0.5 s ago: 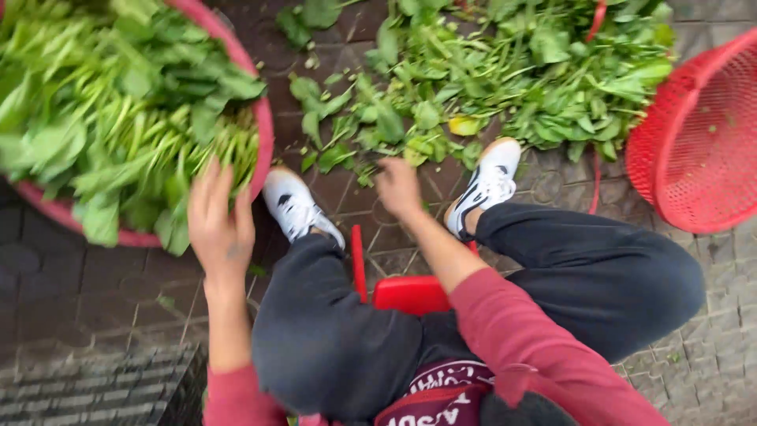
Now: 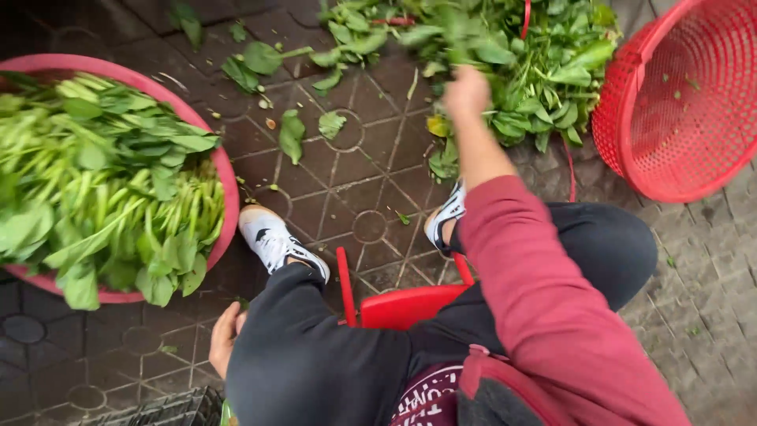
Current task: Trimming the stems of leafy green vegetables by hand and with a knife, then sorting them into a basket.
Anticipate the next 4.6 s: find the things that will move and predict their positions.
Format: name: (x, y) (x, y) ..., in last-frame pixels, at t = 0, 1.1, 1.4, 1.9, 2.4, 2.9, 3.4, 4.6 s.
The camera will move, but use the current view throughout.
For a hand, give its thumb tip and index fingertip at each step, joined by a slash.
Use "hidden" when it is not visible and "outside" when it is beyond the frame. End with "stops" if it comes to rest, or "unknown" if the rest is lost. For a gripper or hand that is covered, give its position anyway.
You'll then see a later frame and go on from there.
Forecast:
pink plastic basket: (104, 178) (141, 173) (226, 145) (223, 164) stops
bunch of trimmed leafy greens: (104, 189) (99, 211) (202, 170) (158, 222) (175, 197) (151, 228) (137, 242) (163, 221)
pile of loose leaf scraps: (509, 65) (428, 83) stops
left hand: (245, 312)/(238, 298) (152, 280)/(135, 275) (285, 291)/(281, 267) (159, 252)/(119, 243) (211, 201)/(163, 212) (200, 211)/(172, 194) (164, 261)/(142, 256) (183, 243)/(156, 237)
right hand: (452, 86)/(452, 82) (261, 205)/(264, 190) (296, 94)/(288, 85) (140, 236)/(106, 202) (230, 213)/(205, 206) (165, 174)/(116, 147) (181, 178)/(153, 164) (225, 180)/(232, 105)

